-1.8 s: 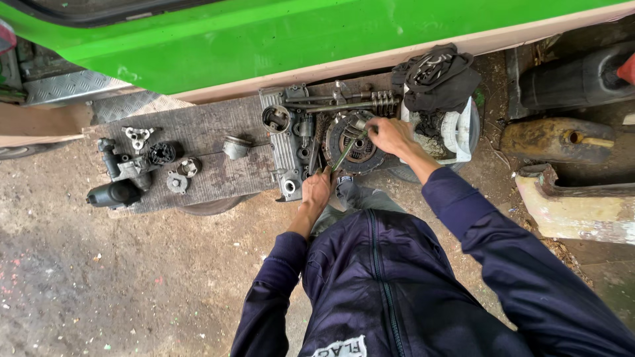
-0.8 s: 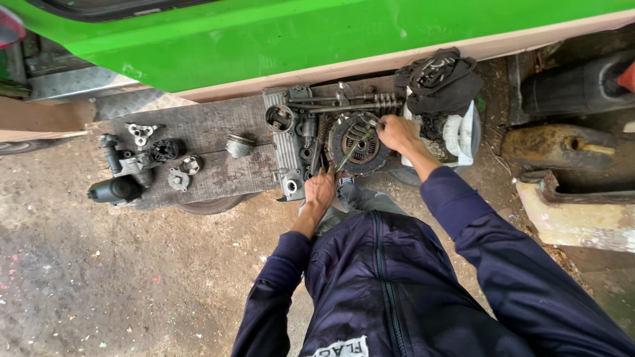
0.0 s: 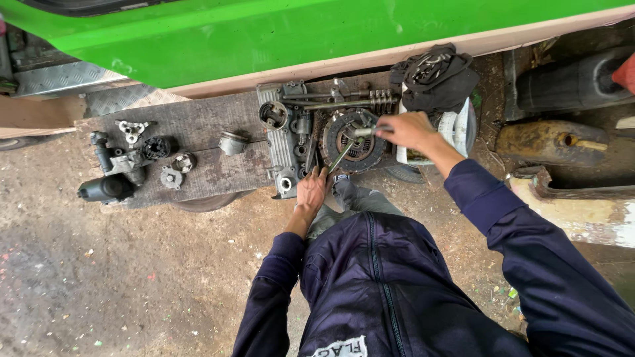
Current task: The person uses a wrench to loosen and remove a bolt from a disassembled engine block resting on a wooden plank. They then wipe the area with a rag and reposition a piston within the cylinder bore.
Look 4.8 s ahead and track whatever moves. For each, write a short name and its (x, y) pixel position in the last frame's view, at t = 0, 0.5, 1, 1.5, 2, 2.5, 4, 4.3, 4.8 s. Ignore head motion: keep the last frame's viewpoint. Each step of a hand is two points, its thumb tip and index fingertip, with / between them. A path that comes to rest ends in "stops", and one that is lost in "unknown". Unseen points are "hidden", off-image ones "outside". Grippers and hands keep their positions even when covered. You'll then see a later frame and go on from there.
metal rocker shaft with springs: (346, 149) (349, 153) (350, 152) (354, 147) (352, 150) (351, 147) (350, 150) (348, 151) (359, 157)
small cleaning brush: (372, 130) (395, 127) (379, 135) (406, 123) (381, 154) (384, 159) hidden hidden hidden
dark cloth rag: (436, 80) (436, 80) (436, 80) (436, 80) (436, 80) (436, 80) (436, 85) (434, 88) (453, 97)
left hand: (334, 173)/(326, 166) (328, 176)/(324, 169) (332, 175)/(321, 171) (329, 173)/(321, 169) (331, 173)/(322, 168) (331, 171)/(318, 168) (331, 179)/(319, 175) (331, 180)/(324, 183) (351, 176)/(339, 185)
right hand: (378, 133)/(380, 132) (393, 132)/(399, 130) (383, 136)/(385, 131) (405, 127)/(409, 125) (389, 159)/(390, 148) (389, 167)/(392, 157) (434, 99)/(440, 85) (452, 92)/(449, 90) (509, 102)/(512, 100)

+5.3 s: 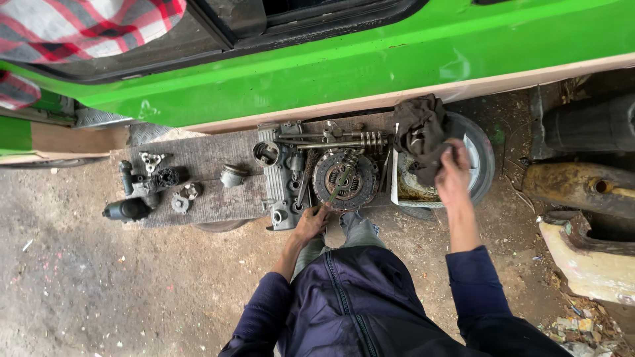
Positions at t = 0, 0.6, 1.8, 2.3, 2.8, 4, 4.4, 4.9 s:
dark cloth rag: (425, 136) (421, 137) (405, 138) (411, 135) (408, 138) (409, 139) (417, 137) (416, 137)
left hand: (327, 204)/(330, 216) (330, 218)/(328, 234) (326, 209)/(327, 226) (338, 208)/(335, 226) (322, 209)/(321, 213) (323, 211)/(318, 226) (333, 217)/(328, 234) (333, 210)/(334, 217)
right hand: (445, 149)/(449, 143) (420, 158)/(421, 151) (348, 162)/(348, 154) (363, 167)/(367, 159) (343, 162)/(345, 156) (346, 160)/(349, 153) (394, 166)/(392, 162) (372, 166)/(376, 161)

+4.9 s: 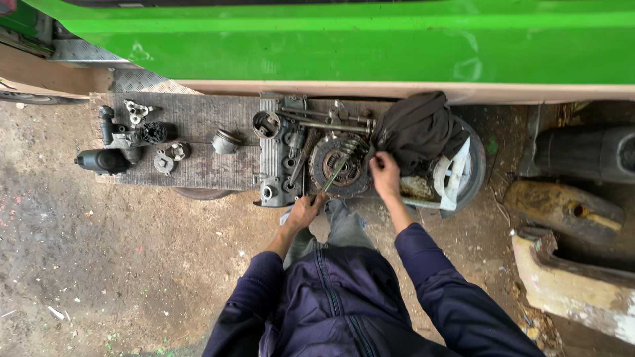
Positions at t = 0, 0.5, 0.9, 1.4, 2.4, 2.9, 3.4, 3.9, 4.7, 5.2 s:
left hand: (323, 193)/(322, 201) (325, 191)/(316, 200) (326, 189)/(319, 197) (328, 188)/(320, 197) (329, 191)/(325, 190) (328, 189)/(323, 194) (327, 197)/(329, 188) (328, 195)/(328, 191) (327, 193)/(321, 201) (326, 192)/(321, 199)
right hand: (369, 154)/(374, 149) (355, 156)/(358, 148) (363, 163)/(363, 158) (353, 158)/(357, 155) (344, 148)/(347, 144) (335, 148)/(340, 145) (340, 151)/(344, 151) (336, 157)/(343, 152) (347, 150)/(348, 147) (342, 138)/(348, 136)

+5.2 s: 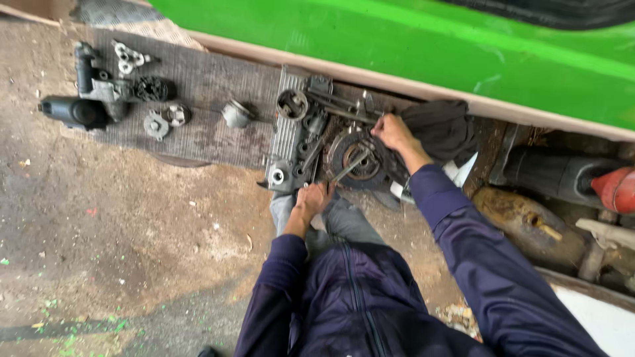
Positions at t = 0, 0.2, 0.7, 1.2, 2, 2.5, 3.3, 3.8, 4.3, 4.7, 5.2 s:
metal rocker shaft with springs: (353, 164) (355, 164) (354, 163) (354, 167) (353, 167) (351, 166) (352, 162) (355, 155) (361, 143) (397, 112) (422, 124)
dark cloth rag: (435, 133) (431, 133) (432, 136) (429, 132) (432, 133) (433, 132) (434, 133) (442, 147) (435, 150) (426, 138) (424, 127)
left hand: (335, 182)/(325, 187) (338, 186)/(336, 180) (329, 195)/(338, 180) (337, 187)/(324, 195) (335, 186)/(326, 191) (333, 187)/(322, 196) (332, 182)/(322, 187) (335, 171)/(320, 178) (336, 163)/(317, 173) (370, 138)/(351, 148) (391, 149)/(373, 153)
right hand: (364, 129)/(370, 127) (363, 137)/(366, 137) (373, 121)/(377, 121) (366, 133)/(363, 135) (367, 138)/(375, 135) (362, 127)/(363, 125) (388, 116)/(388, 112) (446, 184)/(442, 174) (412, 163)/(405, 154) (420, 136)/(414, 122) (427, 121)/(424, 116)

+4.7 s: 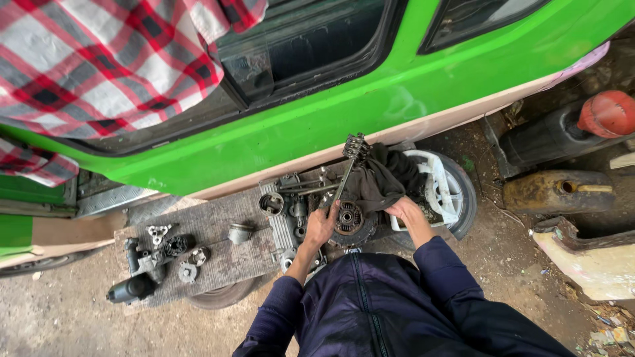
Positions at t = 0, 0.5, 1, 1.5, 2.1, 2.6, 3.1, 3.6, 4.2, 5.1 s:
metal rocker shaft with springs: (346, 174) (369, 171) (367, 170) (363, 164) (352, 186) (353, 196) (346, 205) (340, 210) (332, 208) (316, 205)
dark cloth rag: (381, 178) (371, 172) (367, 173) (365, 177) (367, 195) (365, 204) (369, 209) (366, 206) (370, 211) (424, 184)
left hand: (337, 202)/(332, 216) (358, 200)/(350, 211) (354, 203)/(352, 209) (313, 198)/(321, 189) (325, 202)/(330, 196) (344, 217)/(340, 215) (355, 224)/(347, 233) (349, 240)/(354, 244) (336, 235)/(336, 244) (313, 239)/(308, 243)
right hand: (375, 180)/(365, 173) (370, 167)/(366, 165) (376, 157)/(365, 154) (355, 171)/(349, 171) (345, 221)/(339, 216) (351, 236)/(347, 232) (362, 245)/(355, 237) (355, 252)/(366, 241) (388, 218)/(382, 214) (475, 165)/(463, 161)

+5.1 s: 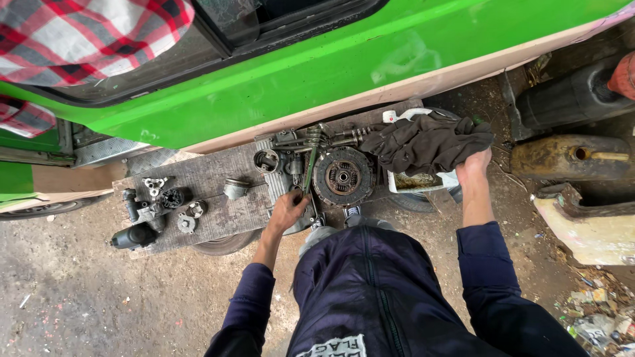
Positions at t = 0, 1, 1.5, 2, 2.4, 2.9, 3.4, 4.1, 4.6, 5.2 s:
metal rocker shaft with springs: (312, 163) (324, 175) (339, 189) (339, 198) (340, 198) (345, 196) (352, 195) (349, 203) stops
dark cloth rag: (427, 145) (423, 162) (397, 160) (374, 158) (373, 158) (376, 158) (390, 160) (382, 157) (382, 160) (376, 157)
left hand: (308, 198)/(303, 201) (311, 210)/(306, 203) (323, 219)/(322, 209) (325, 220)/(328, 209) (328, 219)/(329, 208) (335, 222)/(335, 212) (340, 228)/(335, 216) (341, 227)/(334, 213) (339, 227)/(332, 211) (341, 227)/(333, 220)
right hand: (484, 126)/(472, 121) (469, 159)/(461, 153) (403, 175)/(410, 159) (340, 168)/(349, 165) (340, 169)/(350, 165) (335, 170)/(345, 166) (405, 143)/(408, 150) (345, 176)/(359, 183) (381, 168)/(378, 171) (353, 180)/(363, 178)

